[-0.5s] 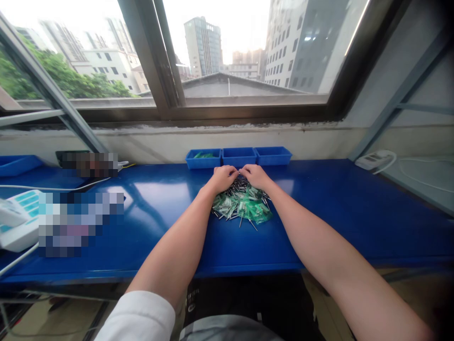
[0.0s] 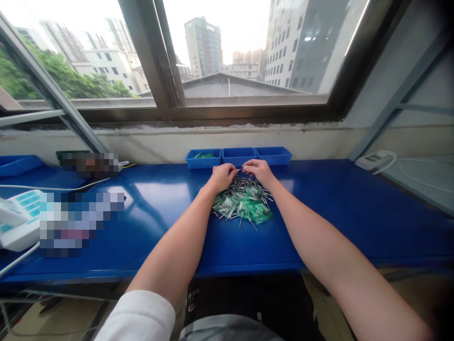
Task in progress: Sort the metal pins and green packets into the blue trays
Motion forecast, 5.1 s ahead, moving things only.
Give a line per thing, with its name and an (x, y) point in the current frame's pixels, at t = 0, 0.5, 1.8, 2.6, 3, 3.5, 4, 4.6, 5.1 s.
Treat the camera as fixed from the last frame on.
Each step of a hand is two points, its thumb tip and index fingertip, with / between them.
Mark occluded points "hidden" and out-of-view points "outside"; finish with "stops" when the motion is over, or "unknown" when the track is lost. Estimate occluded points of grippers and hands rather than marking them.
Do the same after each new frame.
silver metal pin: (240, 169) (255, 152) hidden hidden hidden hidden hidden hidden hidden
silver metal pin: hidden hidden hidden (235, 172) (237, 168) (244, 161) (262, 154) hidden hidden
left hand: (238, 170)/(237, 172) (231, 169)/(231, 167) (229, 174)/(231, 175) (230, 171)/(232, 173) (234, 169)/(236, 169) (233, 169)/(233, 166) (232, 174)/(231, 173) stops
right hand: (244, 167)/(243, 167) (257, 160)/(257, 153) (241, 177)/(239, 179) (240, 173)/(239, 174) (241, 169)/(239, 171) (250, 162)/(248, 160) (259, 161)/(267, 149) (240, 177)/(239, 176) (241, 175)/(241, 177)

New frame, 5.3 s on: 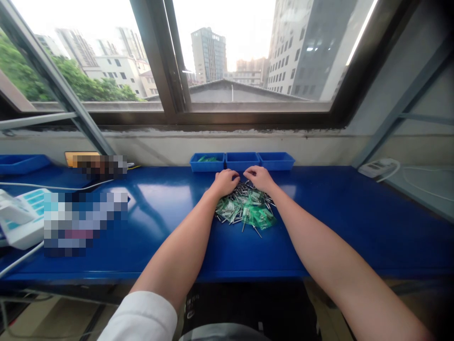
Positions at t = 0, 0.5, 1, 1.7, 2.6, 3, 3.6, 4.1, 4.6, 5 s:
silver metal pin: hidden (243, 173) (242, 173) (267, 160) hidden hidden hidden hidden hidden hidden
silver metal pin: hidden hidden hidden hidden hidden hidden (244, 172) (241, 172) (266, 158) hidden
left hand: (239, 178)/(240, 177) (240, 175)/(242, 178) (238, 175)/(238, 180) (235, 172)/(236, 171) (239, 179)/(237, 180) (239, 178)/(239, 180) (241, 174)/(243, 176) (239, 174)/(239, 176) (231, 171)/(232, 169) (233, 173)/(233, 170)
right hand: (245, 173)/(244, 175) (246, 169)/(247, 171) (246, 174)/(244, 172) (264, 165)/(272, 154) (243, 182)/(242, 183) (243, 180)/(242, 181) (245, 167)/(246, 169) (246, 172)/(244, 171) (266, 167)/(269, 157) (259, 170)/(260, 159)

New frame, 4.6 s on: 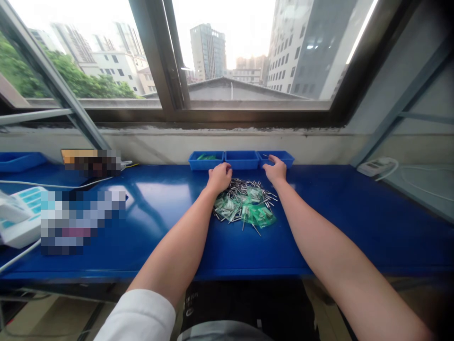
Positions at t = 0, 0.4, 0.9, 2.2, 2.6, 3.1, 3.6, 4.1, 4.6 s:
silver metal pin: hidden hidden hidden hidden (242, 174) (242, 171) (264, 159) hidden hidden
left hand: (230, 169)/(231, 167) (233, 172)/(232, 169) (240, 178)/(235, 172) (237, 177)/(240, 174) (240, 175)/(241, 174) (241, 174)/(241, 172) (232, 169)/(232, 168) (230, 174)/(230, 174) (230, 178)/(233, 180)
right hand: (265, 166)/(269, 155) (259, 169)/(259, 158) (242, 179)/(242, 177) (243, 177)/(240, 179) (244, 174)/(243, 174) (245, 171)/(243, 170) (262, 166)/(266, 153) (258, 169)/(259, 157) (253, 172)/(250, 166)

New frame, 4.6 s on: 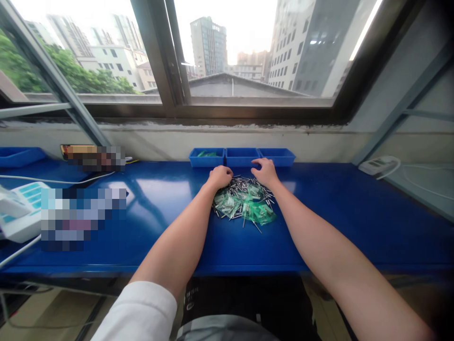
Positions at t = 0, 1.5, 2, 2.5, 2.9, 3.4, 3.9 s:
silver metal pin: hidden (242, 171) (243, 168) (265, 156) hidden hidden hidden
left hand: (231, 175)/(234, 177) (240, 171)/(241, 171) (239, 169)/(241, 169) (227, 174)/(232, 170) (234, 176)/(235, 175) (240, 165)/(239, 169) (238, 168)/(239, 169)
right hand: (254, 169)/(251, 164) (243, 172)/(242, 175) (248, 168)/(245, 167) (265, 161)/(268, 152) (264, 162)/(271, 151) (245, 170)/(243, 168) (246, 167)/(244, 167)

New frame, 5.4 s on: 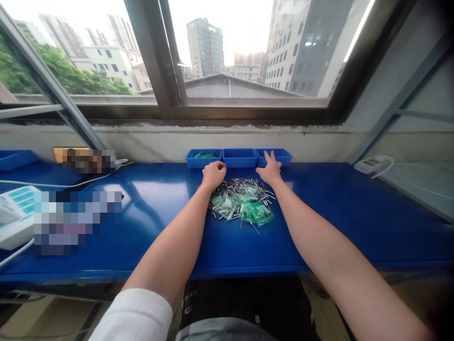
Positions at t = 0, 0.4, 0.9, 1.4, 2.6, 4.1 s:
left hand: (224, 169)/(227, 167) (222, 174)/(226, 171) (233, 179)/(233, 177) (237, 173)/(239, 174) (230, 173)/(231, 173) (238, 174)/(236, 172)
right hand: (258, 170)/(264, 152) (256, 168)/(254, 164) (244, 179)/(242, 181) (242, 173)/(240, 175) (259, 165)/(268, 151) (244, 170)/(244, 173)

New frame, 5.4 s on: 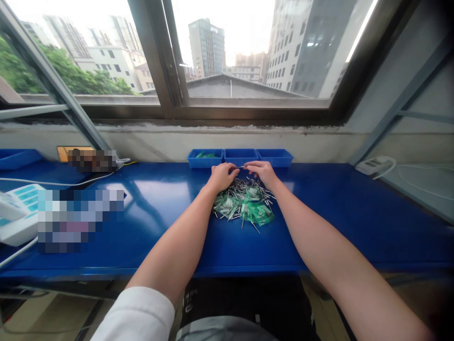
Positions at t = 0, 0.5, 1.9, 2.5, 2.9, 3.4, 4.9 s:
silver metal pin: (240, 167) (247, 157) hidden hidden hidden hidden hidden
silver metal pin: hidden hidden hidden hidden hidden (244, 169) (262, 157)
right hand: (248, 167)/(244, 165) (252, 165)/(251, 156) (260, 168)/(269, 154) (246, 176)/(248, 173) (247, 178)/(246, 176) (247, 169)/(251, 167) (260, 164)/(266, 151)

